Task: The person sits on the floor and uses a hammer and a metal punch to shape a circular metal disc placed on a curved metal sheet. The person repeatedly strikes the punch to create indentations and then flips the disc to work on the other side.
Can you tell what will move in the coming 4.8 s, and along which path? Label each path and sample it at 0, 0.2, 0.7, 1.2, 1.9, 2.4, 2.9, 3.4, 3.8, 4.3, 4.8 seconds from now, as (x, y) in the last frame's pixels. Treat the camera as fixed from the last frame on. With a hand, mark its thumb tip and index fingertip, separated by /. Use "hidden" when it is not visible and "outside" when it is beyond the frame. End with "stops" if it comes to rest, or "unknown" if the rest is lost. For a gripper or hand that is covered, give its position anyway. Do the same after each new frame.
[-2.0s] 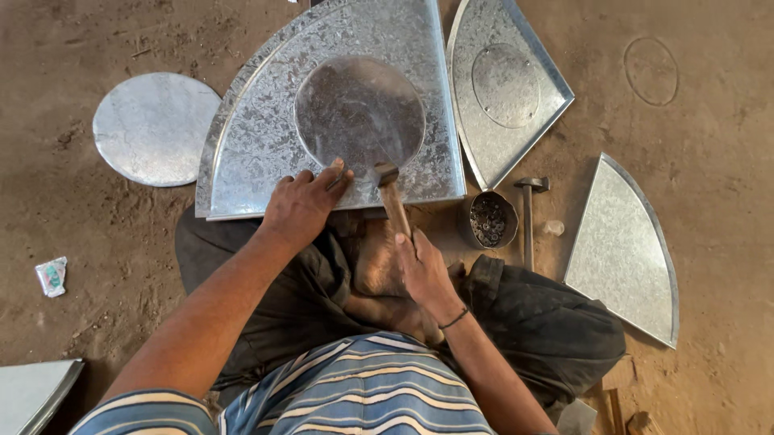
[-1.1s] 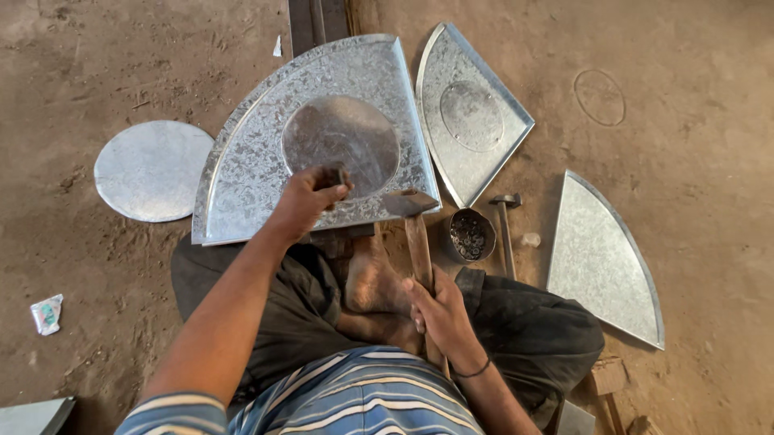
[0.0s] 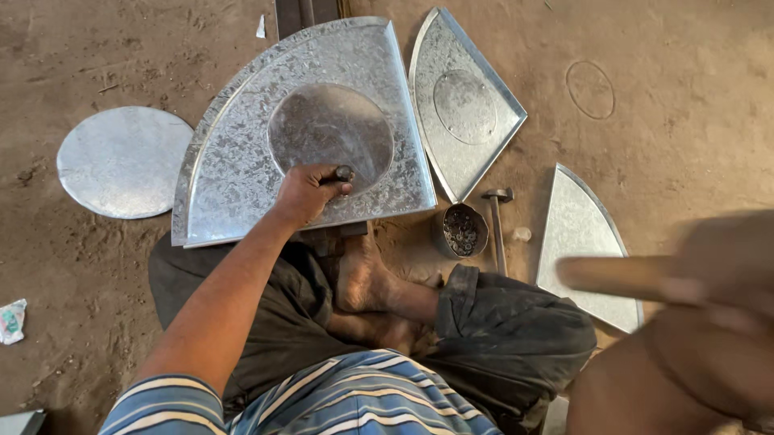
large wooden-handled hammer: (659, 278) (635, 312) (412, 262) (619, 318) (377, 227) (581, 300) (503, 264) (509, 284) (524, 296) (583, 256) (530, 261)
small dark metal punch: (342, 176) (344, 181) (313, 168) (307, 186) (312, 191) (313, 196) (343, 302) (338, 289) (331, 272) (262, 271) (135, 296)
left hand: (357, 184)/(353, 167) (358, 191)/(353, 173) (331, 172)/(322, 162) (314, 190)/(309, 180) (306, 193)/(312, 178) (310, 200)/(312, 184) (329, 306)/(330, 306) (327, 293)/(328, 289) (334, 280)/(329, 275) (282, 266)/(286, 271) (137, 275)/(158, 290)
right hand: (750, 301)/(673, 303) (547, 296)/(523, 296) (418, 296)/(418, 312) (559, 285)/(529, 281) (391, 248)/(394, 271) (617, 332)/(532, 269) (476, 312)/(454, 311) (472, 331)/(457, 328) (478, 343)/(466, 343) (562, 299)/(522, 310) (537, 276)/(504, 301)

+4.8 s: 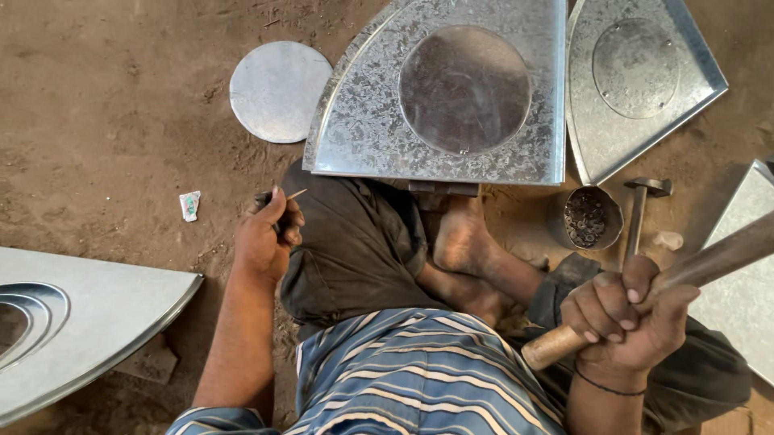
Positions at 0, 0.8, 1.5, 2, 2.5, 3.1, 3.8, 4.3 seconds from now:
large wooden-handled hammer: (695, 272) (555, 212) (725, 240) (651, 236) (525, 170) (546, 187) (519, 169) (592, 147)
small dark metal punch: (271, 208) (436, 112) (449, 123) (453, 123) (451, 124) stops
left hand: (274, 191)/(287, 207) (430, 117)/(438, 98) (440, 130)/(455, 103) (444, 129)/(457, 101) (443, 121)/(457, 97) (443, 129)/(456, 99) stops
right hand: (702, 293)/(638, 310) (553, 251)/(536, 250) (557, 243)/(556, 236) (546, 207)/(541, 213) (548, 190)/(539, 217) (535, 215)/(516, 233) (526, 200)/(530, 217) (572, 188)/(549, 210)

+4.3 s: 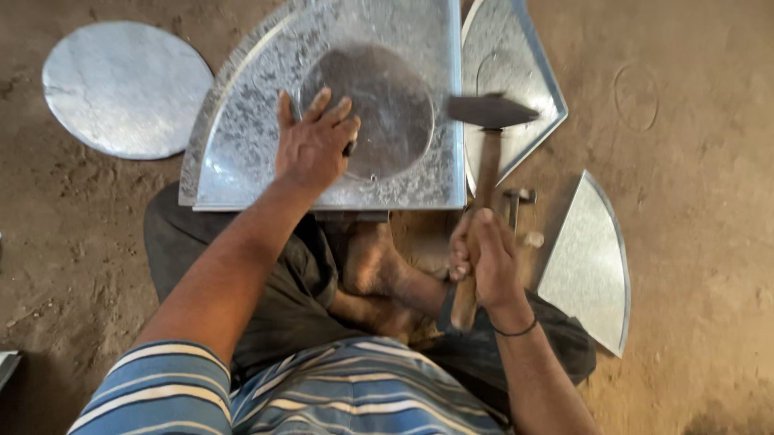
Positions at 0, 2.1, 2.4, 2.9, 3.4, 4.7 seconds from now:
large wooden-handled hammer: (485, 181) (424, 235) (504, 242) (410, 225) (414, 217) (437, 281)
small dark metal punch: (348, 147) (371, 161) (344, 126) (347, 127) (342, 125) (365, 149)
left hand: (344, 150)/(356, 121) (383, 172)/(382, 157) (363, 119)/(362, 122) (368, 118)/(367, 123) (367, 117)/(365, 123) (376, 177)/(355, 150)
right hand: (470, 218)/(450, 237) (428, 259)/(423, 268) (485, 288)/(456, 289) (407, 251)/(413, 269) (412, 246)/(416, 264) (425, 309)/(428, 313)

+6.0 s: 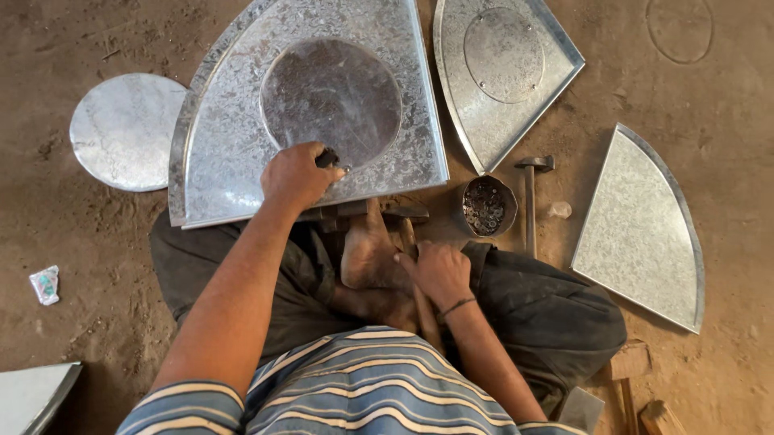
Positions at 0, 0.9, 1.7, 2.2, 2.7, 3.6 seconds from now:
large wooden-handled hammer: (412, 260) (380, 210) (411, 180) (388, 204) (392, 190) (420, 180)
small dark metal punch: (327, 158) (325, 173) (326, 176) (325, 174) (322, 175) (318, 110)
large quarter-circle galvanized sheet: (308, 111) (299, 105) (298, 107) (303, 106) (300, 104) (306, 54)
dark shiny metal disc: (330, 104) (326, 103) (326, 103) (326, 103) (326, 103) (325, 54)
left hand: (341, 174)/(323, 156) (322, 184)/(313, 178) (324, 184)/(314, 176) (323, 187)/(315, 176) (322, 184)/(311, 177) (318, 117)/(306, 113)
right hand: (398, 256)/(424, 254) (384, 222)/(406, 218) (393, 195)/(402, 210) (382, 225)/(393, 238) (387, 209)/(394, 212) (382, 169)/(387, 178)

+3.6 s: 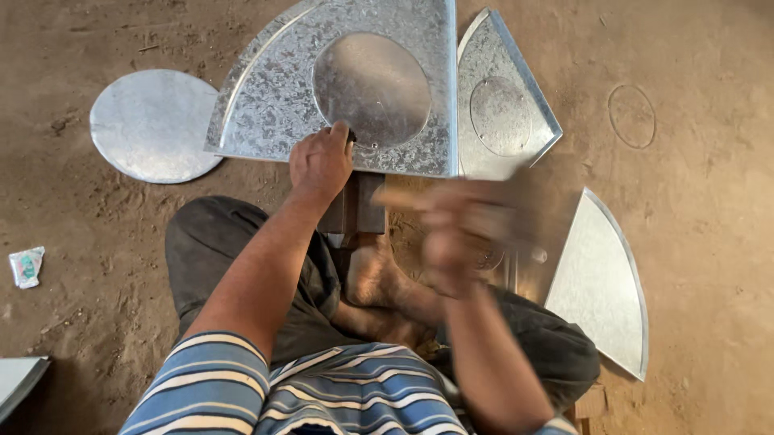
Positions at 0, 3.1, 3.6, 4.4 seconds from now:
large wooden-handled hammer: (472, 208) (414, 288) stops
small dark metal punch: (351, 137) hidden (281, 170) (264, 155)
large quarter-circle galvanized sheet: (351, 87) (374, 135) (363, 130) (360, 139)
dark shiny metal disc: (371, 91) (370, 119) (374, 113) (369, 122)
left hand: (350, 142)/(339, 137) (348, 135)/(331, 132) (306, 163)/(281, 140) (282, 155)/(262, 128)
right hand: (451, 193)/(450, 202) (496, 229)/(491, 226) (469, 223)/(469, 219) (467, 226)/(469, 223)

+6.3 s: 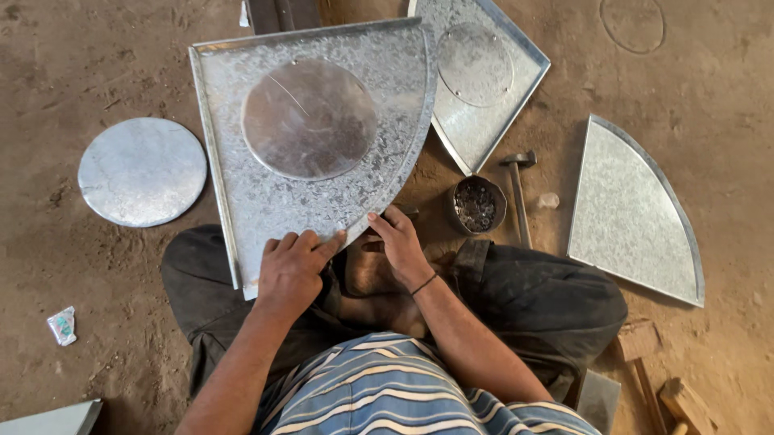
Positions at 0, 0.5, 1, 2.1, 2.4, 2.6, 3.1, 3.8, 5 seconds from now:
large wooden-handled hammer: (405, 217) (407, 233) (408, 249) (360, 213) (359, 213) (368, 206) (377, 215) (437, 207) (380, 219)
small dark metal punch: (301, 195) (304, 206) (307, 214) (310, 161) (310, 161) (309, 161) (309, 161) (321, 148) (324, 165)
left hand: (312, 261)/(344, 232) (318, 257)/(347, 232) (321, 210)/(328, 194) (320, 171)/(319, 152) (320, 171)/(317, 151) (319, 169)/(319, 145) (321, 169)/(315, 150) (338, 157)/(331, 146) (339, 164)/(337, 160)
right hand: (372, 210)/(363, 209) (373, 208)/(364, 206) (396, 250)/(413, 241) (373, 238)/(375, 199) (376, 237)/(378, 199) (376, 233)/(378, 193) (368, 238)/(378, 233) (440, 238)/(440, 238) (392, 251)/(396, 255)

